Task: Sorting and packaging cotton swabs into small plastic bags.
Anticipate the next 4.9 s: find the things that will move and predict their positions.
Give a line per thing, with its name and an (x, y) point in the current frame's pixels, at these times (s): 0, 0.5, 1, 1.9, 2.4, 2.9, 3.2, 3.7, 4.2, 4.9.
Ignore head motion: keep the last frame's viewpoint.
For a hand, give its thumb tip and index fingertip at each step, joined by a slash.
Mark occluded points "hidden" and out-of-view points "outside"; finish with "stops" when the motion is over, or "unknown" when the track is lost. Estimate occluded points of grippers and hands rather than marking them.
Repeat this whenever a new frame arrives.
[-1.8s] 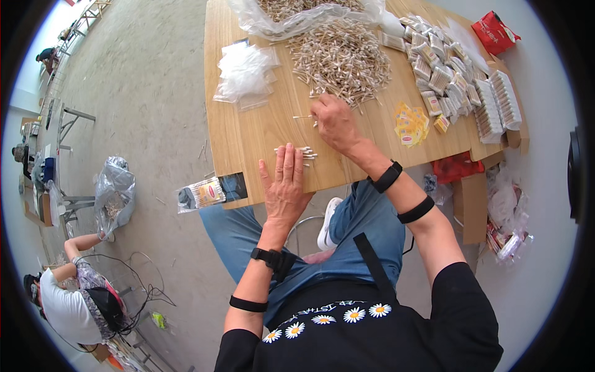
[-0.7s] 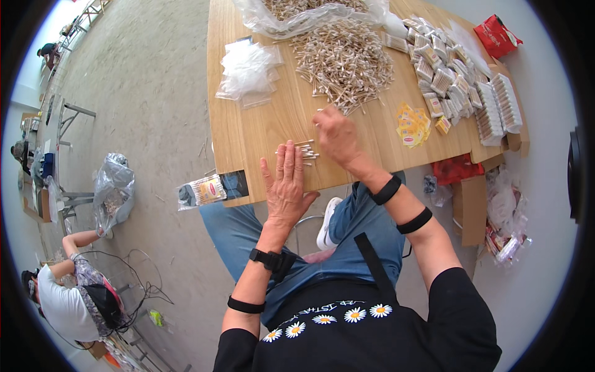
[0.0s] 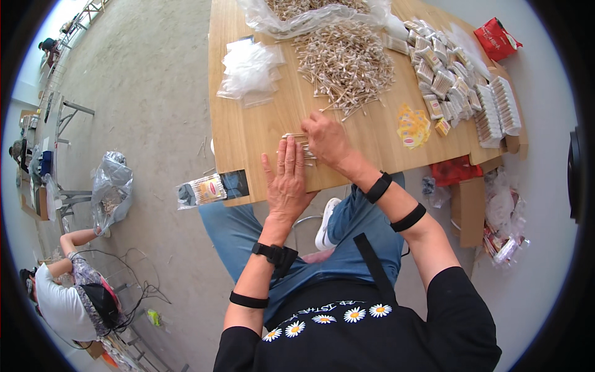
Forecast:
wooden cotton swab: hidden (311, 115) (300, 132) hidden hidden hidden hidden hidden hidden hidden
wooden cotton swab: hidden hidden hidden (348, 120) (297, 136) (304, 137) (304, 129) hidden hidden hidden
right hand: (308, 133)/(309, 131) (317, 115)/(316, 113) (311, 128)/(311, 128) (355, 118)/(353, 116) (301, 136)/(302, 133) (324, 135)/(324, 131) (325, 127)/(325, 125) (318, 134)/(317, 130) (342, 113)/(341, 106) (353, 119)/(359, 108)

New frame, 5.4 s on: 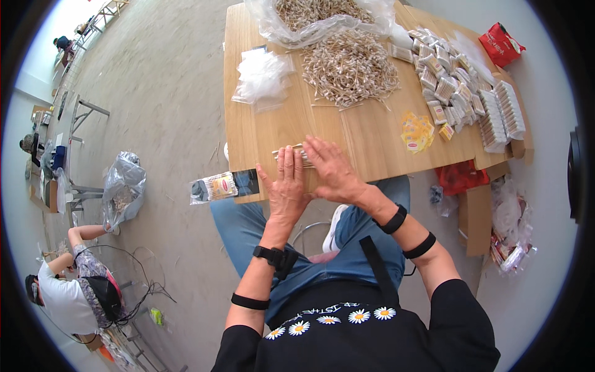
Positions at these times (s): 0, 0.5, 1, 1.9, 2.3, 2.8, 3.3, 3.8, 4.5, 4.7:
row of cotton swabs: (295, 157) (283, 160) (281, 163) (279, 168) (275, 169) (276, 169) (276, 169) (271, 170) (273, 170) (280, 167)
left hand: (310, 197)/(297, 150) (294, 200)/(265, 152) (293, 197)/(269, 151) (282, 198)/(266, 157) unknown
right hand: (316, 180)/(307, 144) (306, 193)/(295, 146) (296, 193)/(284, 151) (293, 195)/(286, 153) (294, 195)/(286, 154) (298, 203)/(293, 162) (292, 189)/(284, 151) unknown

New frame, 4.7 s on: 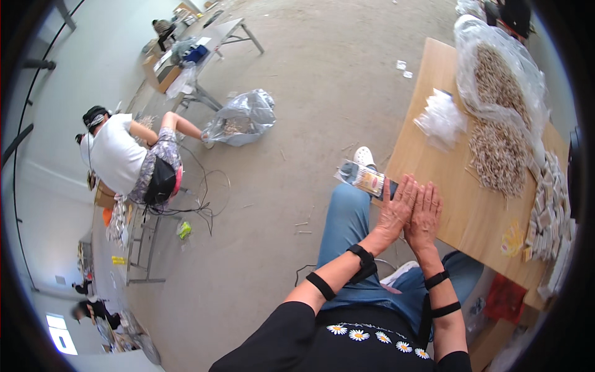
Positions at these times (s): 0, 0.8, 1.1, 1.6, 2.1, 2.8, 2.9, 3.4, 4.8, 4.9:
left hand: (406, 205)/(413, 182) (397, 206)/(406, 182) (387, 224)/(402, 193) (395, 213)/(410, 186) (390, 222)/(404, 188) (398, 217)/(404, 182) (397, 219)/(402, 181) (390, 228)/(404, 181) unknown
right hand: (407, 215)/(420, 186) (404, 217)/(417, 186) (404, 219)/(417, 188) (404, 215)/(416, 188) (403, 217)/(414, 188) (405, 221)/(417, 189) (406, 220)/(418, 188) (409, 217)/(416, 185) (398, 228)/(422, 188) (399, 227)/(421, 188)

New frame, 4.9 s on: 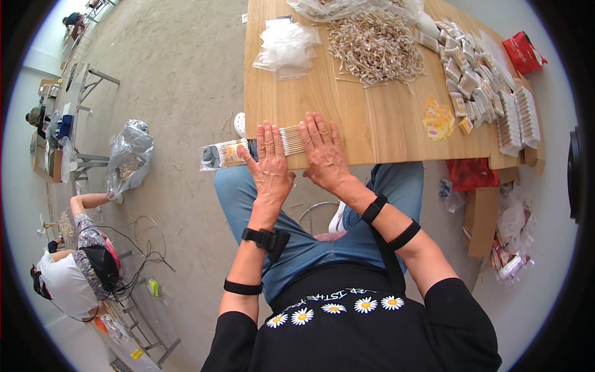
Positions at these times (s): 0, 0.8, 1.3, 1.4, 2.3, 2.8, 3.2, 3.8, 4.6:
left hand: (292, 175)/(274, 128) (290, 169)/(275, 125) (295, 187)/(283, 155) (297, 185)/(284, 154) (299, 180)/(286, 151) (300, 179)/(286, 152) (300, 177)/(286, 149) (299, 178)/(286, 145) (298, 171)/(285, 140)

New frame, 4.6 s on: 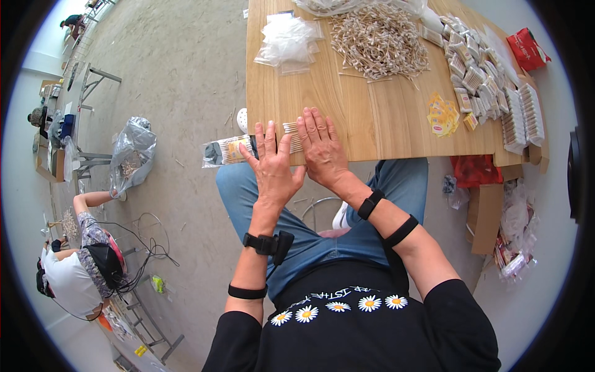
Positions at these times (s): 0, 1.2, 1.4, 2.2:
wooden cotton swab: (297, 123) (297, 123) (286, 124) (341, 77)
left hand: (302, 167)/(289, 136) (295, 160)/(286, 134) (281, 128)/(282, 121) (333, 78)/(334, 75)
right hand: (306, 152)/(302, 119) (305, 151)/(303, 119) (306, 148)/(302, 119) (298, 158)/(295, 134)

